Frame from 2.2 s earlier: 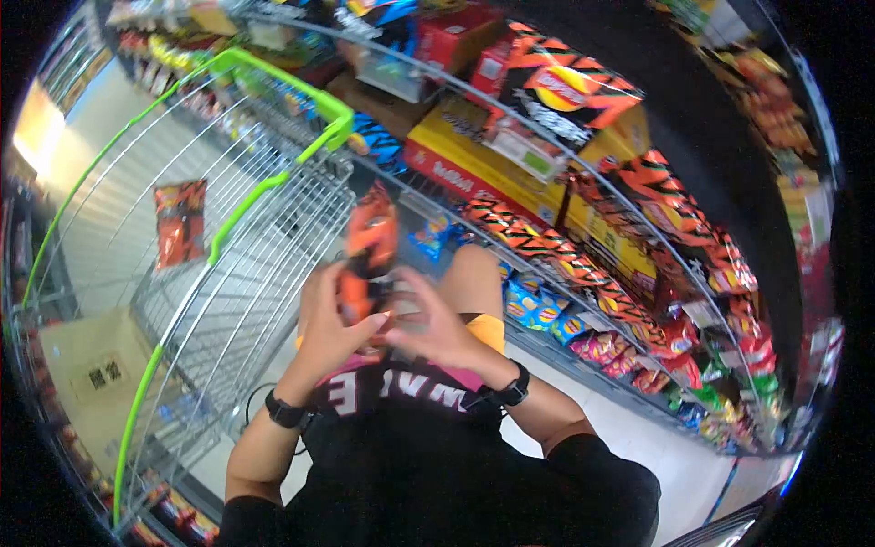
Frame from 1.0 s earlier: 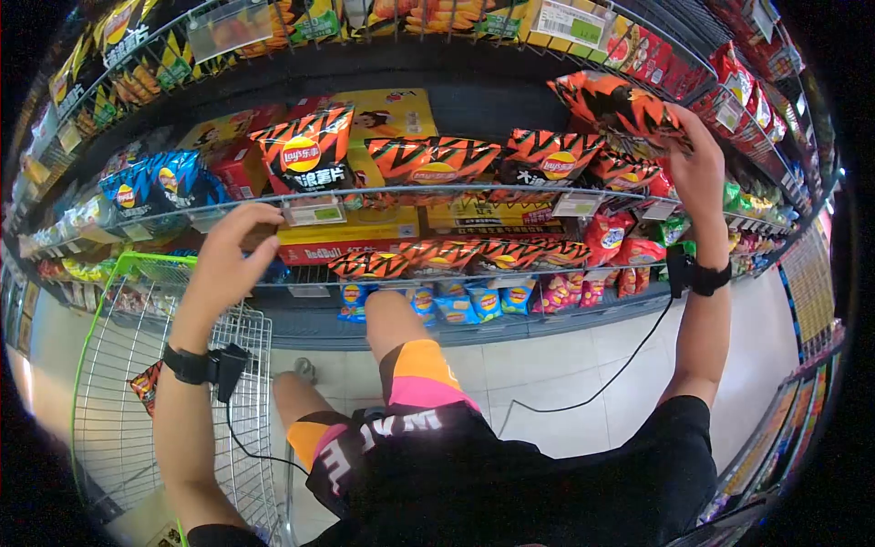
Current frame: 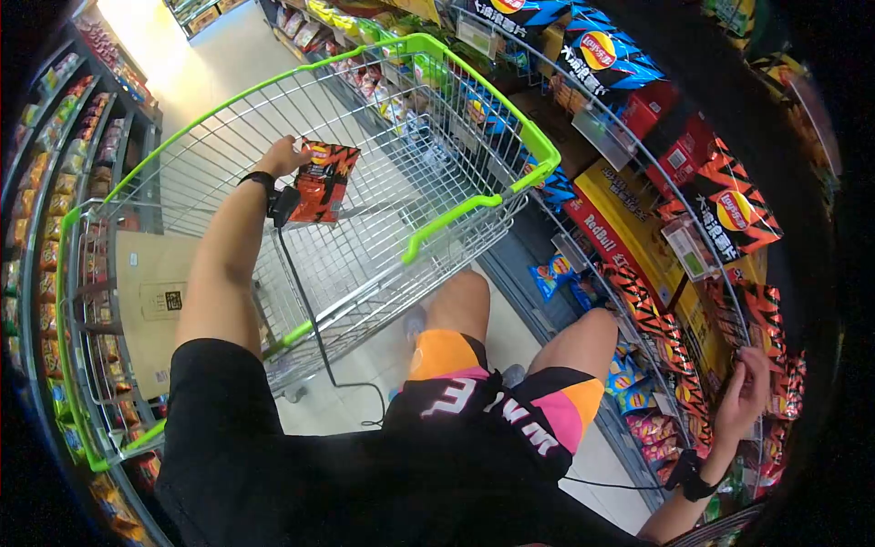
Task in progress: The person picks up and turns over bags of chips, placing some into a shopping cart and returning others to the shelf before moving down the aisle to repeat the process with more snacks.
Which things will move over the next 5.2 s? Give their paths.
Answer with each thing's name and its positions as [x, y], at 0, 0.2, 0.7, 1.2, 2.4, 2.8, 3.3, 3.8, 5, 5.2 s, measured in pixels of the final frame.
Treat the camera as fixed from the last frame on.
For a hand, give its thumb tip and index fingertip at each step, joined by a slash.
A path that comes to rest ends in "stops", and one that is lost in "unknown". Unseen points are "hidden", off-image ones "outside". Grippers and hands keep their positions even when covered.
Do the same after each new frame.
orange and black Lay's chip bag: [323, 182] [325, 179] [357, 152] [714, 428] [602, 321] [574, 316] [589, 323] [521, 350] hidden [803, 343]
left hand: [311, 154]/[291, 142] [324, 149]/[306, 148] [336, 121]/[324, 119] [624, 300]/[628, 265] [553, 362]/[563, 313] [551, 341]/[540, 283] [548, 337]/[545, 321] [512, 310]/[524, 301] outside unknown
right hand: [744, 366]/[746, 356] [717, 353]/[718, 348] [648, 357]/[649, 348] [622, 428]/[666, 322] [588, 346]/[602, 315] [579, 369]/[615, 330] [585, 360]/[598, 324] [582, 411]/[586, 358] unknown

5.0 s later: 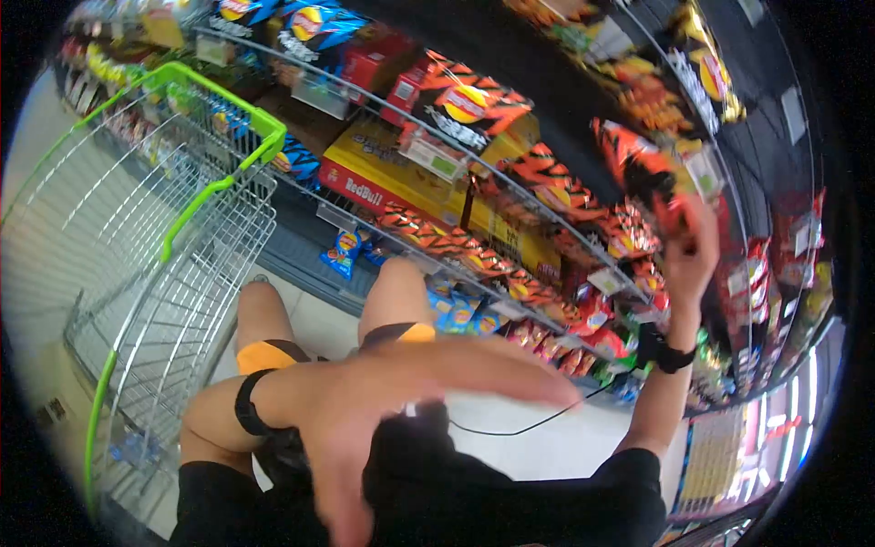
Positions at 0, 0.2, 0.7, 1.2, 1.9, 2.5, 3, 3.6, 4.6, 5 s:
orange and black Lay's chip bag: [645, 178] [608, 177] [608, 206] [646, 476] hidden hidden hidden hidden hidden hidden
wire shopping cart with green trim: [130, 273] [130, 273] [130, 273] [130, 273] [37, 364] [38, 366] [37, 369] [27, 253] hidden hidden
left hand: outside/[561, 394] outside unknown
right hand: [677, 232]/[687, 200] [637, 205]/[640, 177] [626, 190]/[624, 176] outside unknown

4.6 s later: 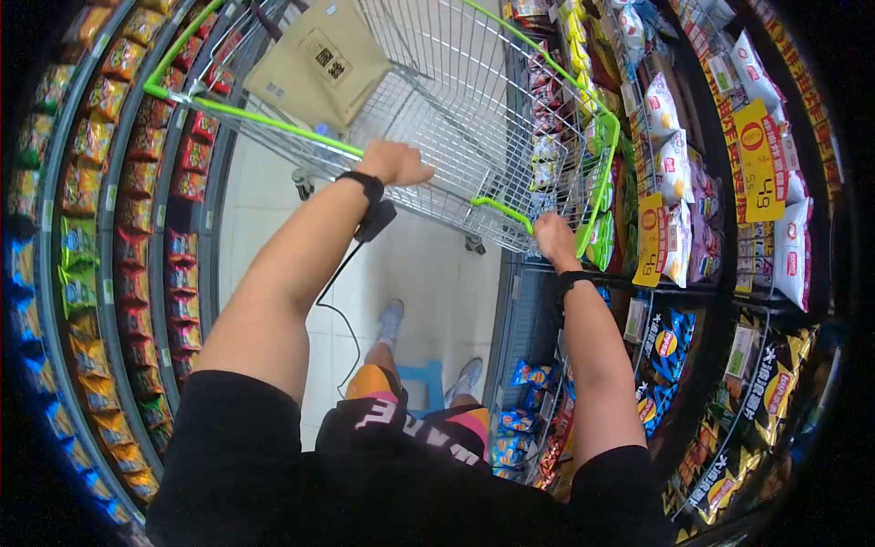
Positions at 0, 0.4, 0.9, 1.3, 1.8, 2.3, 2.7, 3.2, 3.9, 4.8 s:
wire shopping cart with green trim: [403, 116] [440, 71] [497, 56] [490, 22] [479, 1] outside outside outside outside outside
left hand: [428, 171]/[407, 168] [439, 155]/[416, 156] [453, 135]/[428, 139] [454, 95]/[432, 101] [448, 69]/[427, 78] [447, 65]/[428, 74] [450, 64]/[428, 72] [451, 64]/[429, 71] [458, 45]/[436, 50] outside/[443, 7]
right hand: [541, 220]/[541, 226] [549, 207]/[547, 213] [560, 185]/[559, 190] [557, 146]/[557, 151] [548, 126]/[551, 135] [550, 125]/[550, 133] [551, 121]/[552, 129] [551, 121]/[551, 128] [553, 96]/[553, 105] [545, 46]/[547, 55]

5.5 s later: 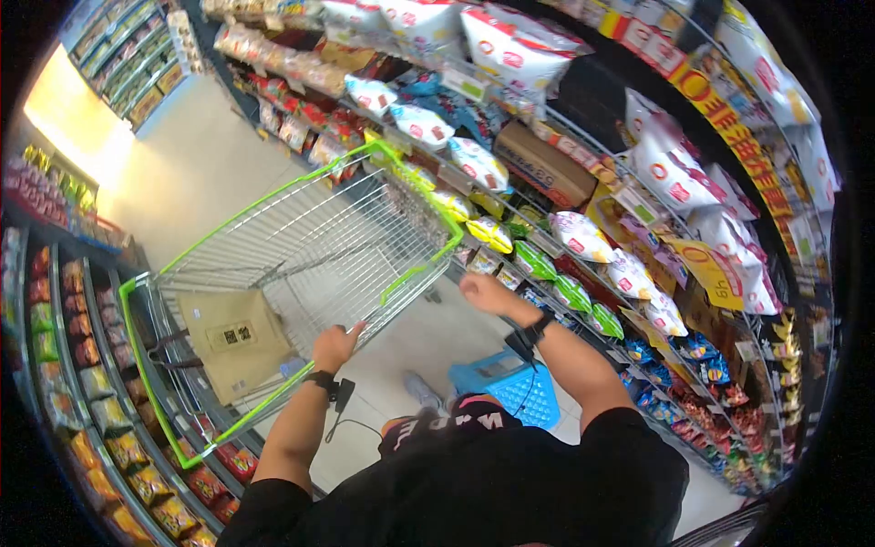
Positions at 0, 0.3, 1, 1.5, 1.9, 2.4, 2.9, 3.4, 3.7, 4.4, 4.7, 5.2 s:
wire shopping cart with green trim: [294, 294] [291, 284] [285, 277] [300, 261] [308, 266] [305, 270] [301, 265] [291, 270] [291, 269] [285, 274] stops
blue plastic stool: [509, 387] [523, 386] [504, 376] [500, 357] stops
white and pink snack bag: [582, 237] [582, 237] [582, 237] [582, 237] [582, 237] [582, 237] [582, 237] [582, 237] [582, 237] [546, 216] [432, 237] [399, 236]
left hand: [363, 324]/[344, 341] [361, 321]/[339, 330] [352, 309]/[340, 323] [354, 307]/[355, 303] [360, 308]/[362, 307] [359, 308]/[362, 306] [364, 312]/[361, 304] [397, 286]/[389, 267] [401, 282]/[396, 262] [383, 249]/[384, 229] [391, 238]/[395, 190] [366, 208]/[371, 197]
right hand: [468, 291]/[467, 288] [538, 385]/[541, 388] [521, 371]/[520, 372] [485, 404]/[484, 404] [473, 456]/[472, 456] [490, 429]/[488, 430] [553, 350]/[564, 336] [614, 273]/[630, 253] [613, 264]/[622, 250] [575, 221]/[579, 219] [477, 194]/[480, 192] [402, 206]/[413, 192]

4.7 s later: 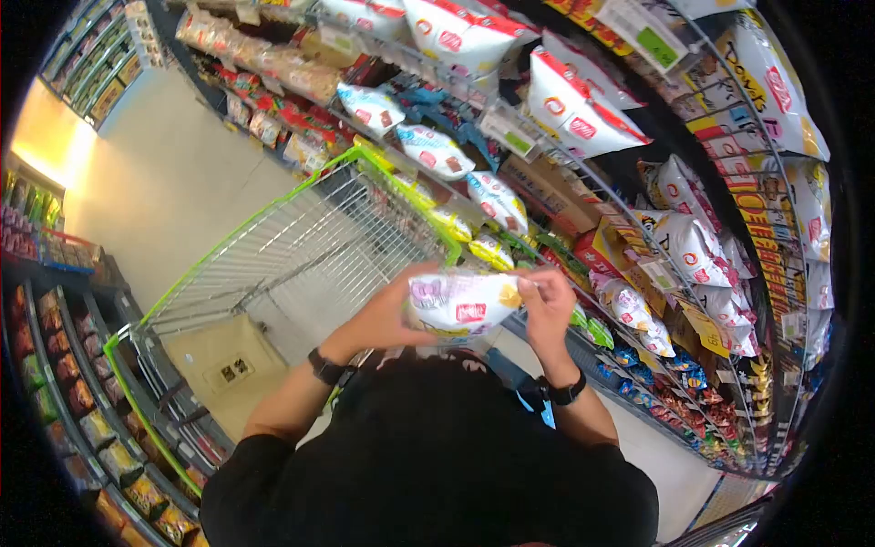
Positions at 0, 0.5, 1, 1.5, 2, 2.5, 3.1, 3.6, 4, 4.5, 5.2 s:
white and pink snack bag: [462, 304] [419, 297] [434, 309] [438, 310] [446, 307] [416, 288] [356, 326] [357, 298] [323, 323] [332, 342] [292, 329]
left hand: [433, 330]/[430, 268] [399, 292]/[398, 268] [393, 316]/[399, 274] [397, 315]/[404, 273] [391, 321]/[409, 289] [394, 308]/[396, 279] [337, 294]/[378, 298] [321, 276]/[354, 274] [309, 311]/[301, 312] [324, 332]/[304, 325] outside/[782, 449]
right hand: [525, 282]/[527, 279] [441, 289]/[445, 261] [470, 267]/[439, 266] [471, 267]/[441, 265] [472, 270]/[441, 270] [453, 271]/[446, 268] [399, 361]/[383, 353] [421, 325]/[409, 313] [449, 321]/[442, 315] [512, 320]/[507, 313] [519, 243]/[540, 204]

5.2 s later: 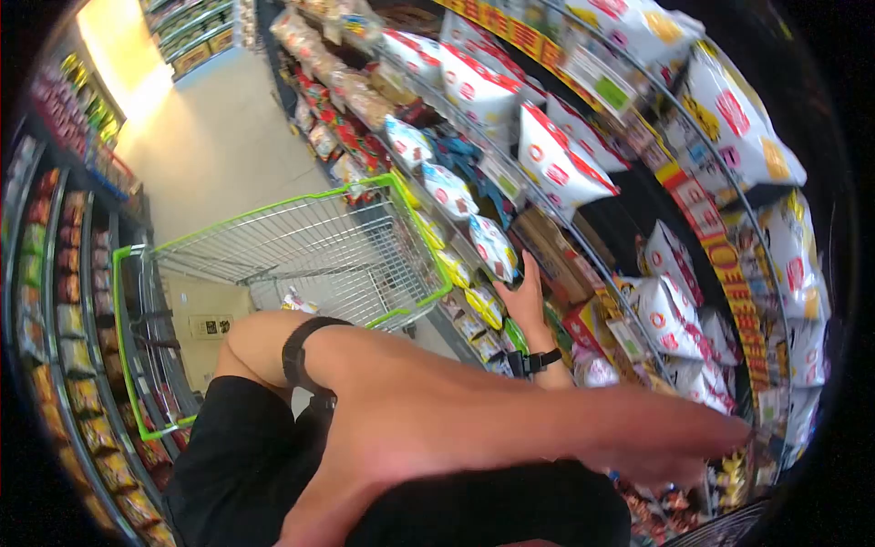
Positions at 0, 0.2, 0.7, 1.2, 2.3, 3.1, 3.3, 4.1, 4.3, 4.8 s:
white and blue snack bag: [494, 249] [486, 243] [493, 246] [496, 255] [392, 277] [384, 310] [384, 312] [381, 289] [365, 293] [343, 306]
left hand: [247, 518]/[700, 432] [182, 503]/outside [113, 357]/[309, 367] [336, 260]/[356, 235] [366, 273]/[361, 251] [354, 308]/[354, 252] [354, 309]/[356, 251] [341, 274]/[348, 263] [325, 259]/[347, 264] [327, 271]/[353, 285]
right hand: [498, 283]/[526, 253] [481, 269]/[503, 241] [497, 257]/[506, 240] [503, 276]/[510, 260] [405, 282]/[422, 258] [410, 285]/[391, 288] [410, 286]/[391, 288] [377, 301]/[394, 274] [374, 309]/[376, 282] [360, 326]/[352, 302]

